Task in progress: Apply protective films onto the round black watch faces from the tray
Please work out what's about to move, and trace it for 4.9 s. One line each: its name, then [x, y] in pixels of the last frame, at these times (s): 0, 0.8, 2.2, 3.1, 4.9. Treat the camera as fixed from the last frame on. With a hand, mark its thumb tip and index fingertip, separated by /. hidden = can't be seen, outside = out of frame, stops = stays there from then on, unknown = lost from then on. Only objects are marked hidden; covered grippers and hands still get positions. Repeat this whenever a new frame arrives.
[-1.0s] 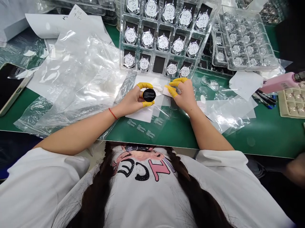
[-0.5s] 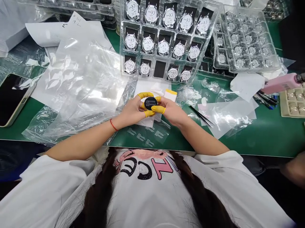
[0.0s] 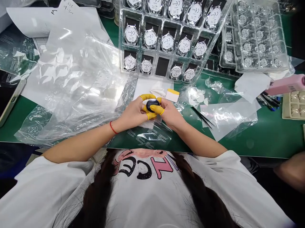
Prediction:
round black watch face: [152, 105] [155, 109] [156, 105] hidden [161, 70]
round black watch face: [146, 65] [146, 65] [146, 65] [145, 66] [171, 88]
left hand: [157, 116]/[155, 100] [158, 119]/[158, 102] [158, 116]/[157, 98] [155, 106]/[152, 89] [147, 101]/[147, 94]
right hand: [148, 107]/[152, 106] [150, 106]/[153, 107] [156, 97]/[157, 103] [147, 69]/[146, 61] [197, 92]/[199, 89]

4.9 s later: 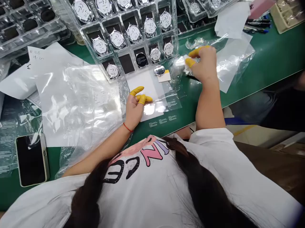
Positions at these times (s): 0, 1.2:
round black watch face: [160, 70] [153, 87]
left hand: [145, 94]/[141, 88] [156, 96]/[146, 71]
right hand: [184, 60]/[183, 57] [146, 82]/[148, 77]

